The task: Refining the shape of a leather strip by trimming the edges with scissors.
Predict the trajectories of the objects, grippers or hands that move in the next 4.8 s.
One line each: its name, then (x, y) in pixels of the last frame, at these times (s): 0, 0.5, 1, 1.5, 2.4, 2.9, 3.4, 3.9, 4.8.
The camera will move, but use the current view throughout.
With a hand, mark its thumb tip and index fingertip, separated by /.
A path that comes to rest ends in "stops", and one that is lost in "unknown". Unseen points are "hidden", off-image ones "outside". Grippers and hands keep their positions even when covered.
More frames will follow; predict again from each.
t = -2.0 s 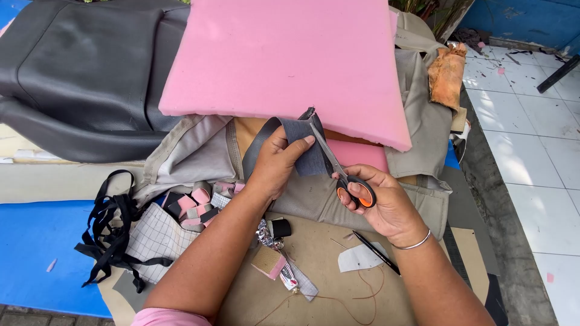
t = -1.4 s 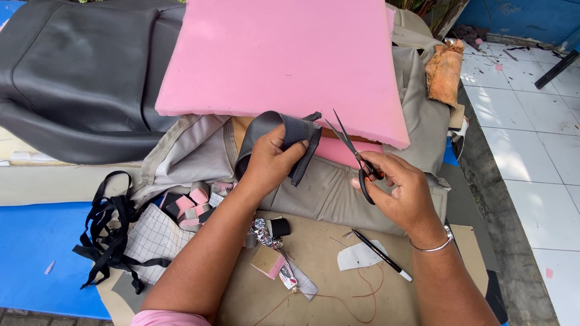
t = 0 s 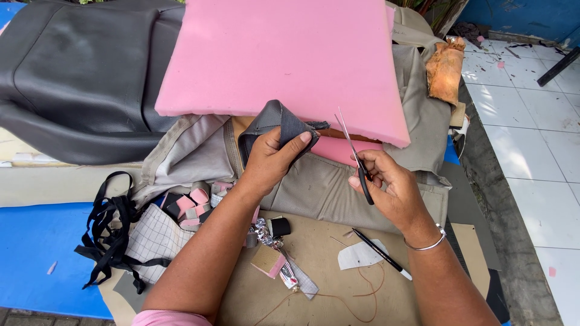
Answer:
dark gray leather strip: (283, 125) (295, 134) (297, 122) (286, 117) (289, 116) (292, 115) (304, 126) (303, 130) (305, 142)
black and orange scissors: (357, 159) (344, 163) (341, 161) (337, 175) (328, 176) (337, 171) (332, 172) stops
left hand: (303, 137)/(304, 138) (311, 147)/(315, 147) (298, 125)/(296, 110) (302, 131)/(290, 116) (299, 126)/(294, 122) (300, 123)/(295, 123) (316, 141)/(313, 138) (314, 147)/(314, 142) (317, 156)/(325, 153)
right hand: (354, 180)/(357, 160) (343, 180)/(343, 162) (334, 184)/(344, 161) (337, 195)/(332, 177) (331, 195)/(323, 177) (348, 178)/(336, 169) (329, 185)/(334, 171) (336, 184)/(337, 160) (329, 189)/(337, 177)

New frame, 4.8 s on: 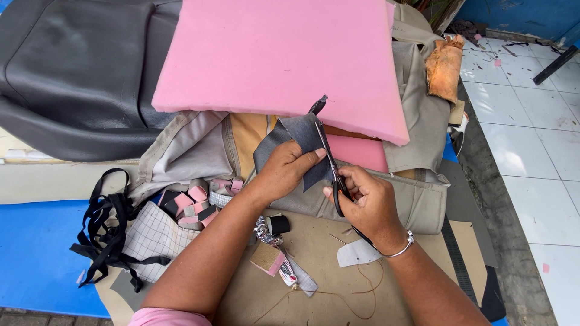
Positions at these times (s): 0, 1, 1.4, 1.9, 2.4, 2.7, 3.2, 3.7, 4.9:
dark gray leather strip: (304, 139) (305, 140) (306, 143) (307, 135) (295, 140) (297, 144) (288, 131) (281, 135) (293, 130)
black and orange scissors: (333, 170) (334, 171) (347, 173) (341, 172) (333, 172) (329, 171) (335, 173) (331, 177) (329, 175)
left hand: (317, 153)/(325, 151) (320, 152)/(326, 158) (314, 158)/(321, 153) (320, 140)/(323, 137) (301, 126)/(308, 123) (301, 126)/(305, 130) (303, 131)/(307, 135) (290, 122)/(293, 126) (299, 137)/(301, 139)
right hand: (329, 187)/(338, 174) (327, 187)/(334, 176) (352, 182)/(344, 172) (346, 178)/(338, 172) (334, 185)/(328, 174) (329, 188)/(326, 176) (348, 180)/(335, 178) (338, 196)/(329, 185) (329, 194)/(327, 180)

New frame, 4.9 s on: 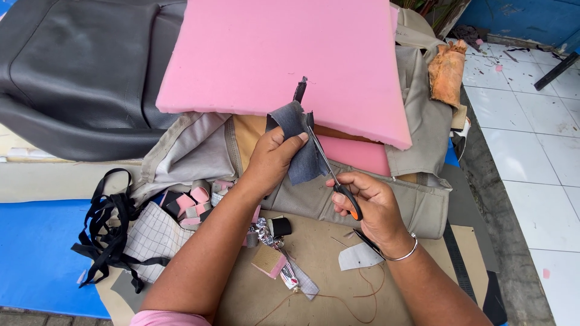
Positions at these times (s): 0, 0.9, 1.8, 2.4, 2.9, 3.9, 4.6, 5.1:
black and orange scissors: (333, 177) (343, 176) (345, 176) (342, 177) (333, 178) (337, 179) (324, 180) (327, 179)
left hand: (303, 139)/(305, 141) (305, 134)/(303, 141) (313, 140)/(310, 147) (307, 133)/(309, 134) (296, 126)/(297, 132) (289, 119)/(293, 123) (307, 133)/(315, 133) (314, 130)/(318, 132)
right hand: (333, 197)/(331, 182) (344, 193)/(338, 182) (346, 190)/(341, 182) (350, 187)/(335, 178) (336, 195)/(330, 184) (346, 191)/(337, 181) (322, 203)/(322, 181) (323, 211)/(321, 188)

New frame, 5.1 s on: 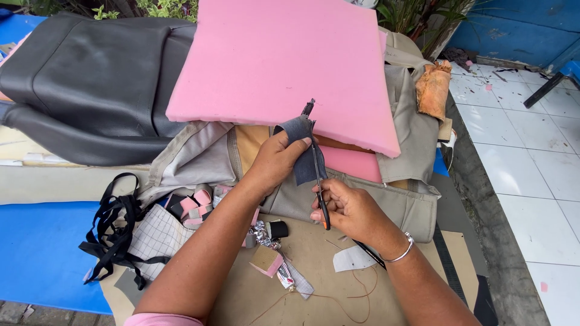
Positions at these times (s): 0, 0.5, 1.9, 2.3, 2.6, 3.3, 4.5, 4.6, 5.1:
dark gray leather strip: (300, 136) (284, 151) (278, 161) stops
black and orange scissors: (319, 186) (313, 189) (305, 210) (305, 211) (305, 213) (304, 212) (305, 210) (305, 210) (313, 208)
left hand: (307, 140)/(311, 142) (291, 160)/(293, 160) (301, 189)/(296, 172) (300, 189)/(295, 170) (301, 189)/(297, 173) (301, 189)/(297, 176) (300, 187)/(297, 175) (299, 183)/(297, 174) (296, 176)/(295, 168)
right hand: (316, 215)/(314, 194) (312, 212)/(310, 193) (308, 229)/(307, 210) (307, 230)/(306, 211) (308, 231)/(306, 212) (307, 231)/(306, 211) (308, 230)/(306, 210) (308, 229)/(307, 209) (315, 224)/(313, 209)

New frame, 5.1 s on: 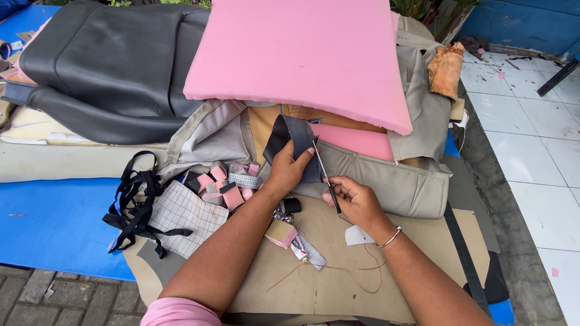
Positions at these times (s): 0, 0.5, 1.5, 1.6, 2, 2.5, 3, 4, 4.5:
dark gray leather strip: (293, 134) (293, 133) (294, 132) (294, 131) (293, 132) (292, 132) (292, 132) (298, 135) (304, 138)
left hand: (311, 148)/(309, 142) (307, 143)/(308, 139) (310, 152)/(305, 143) (312, 152)/(304, 144) (309, 157)/(303, 148) (310, 154)/(304, 146) (301, 142)/(302, 140) (307, 146)/(308, 144) (316, 149)/(314, 145)
right hand: (328, 195)/(327, 181) (326, 197)/(325, 186) (323, 200)/(320, 190) (323, 200)/(320, 190) (322, 201)/(320, 191) (323, 201)/(320, 191) (321, 201)/(318, 193) (326, 189)/(321, 184) (327, 189)/(325, 183)

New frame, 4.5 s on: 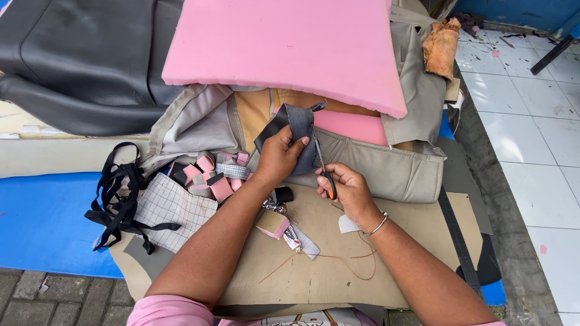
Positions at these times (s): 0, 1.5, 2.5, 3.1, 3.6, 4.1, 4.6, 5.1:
left hand: (306, 136)/(305, 131) (315, 147)/(313, 146) (302, 130)/(298, 127) (294, 124)/(292, 126) (299, 129)/(297, 131) (298, 127)/(297, 128) (301, 130)/(299, 131) (299, 129)/(299, 125)
right hand: (319, 177)/(317, 172) (325, 176)/(323, 173) (322, 176)/(315, 172) (321, 186)/(323, 173) (325, 182)/(325, 169) (324, 185)/(323, 173) (326, 181)/(325, 167) (335, 166)/(325, 169)

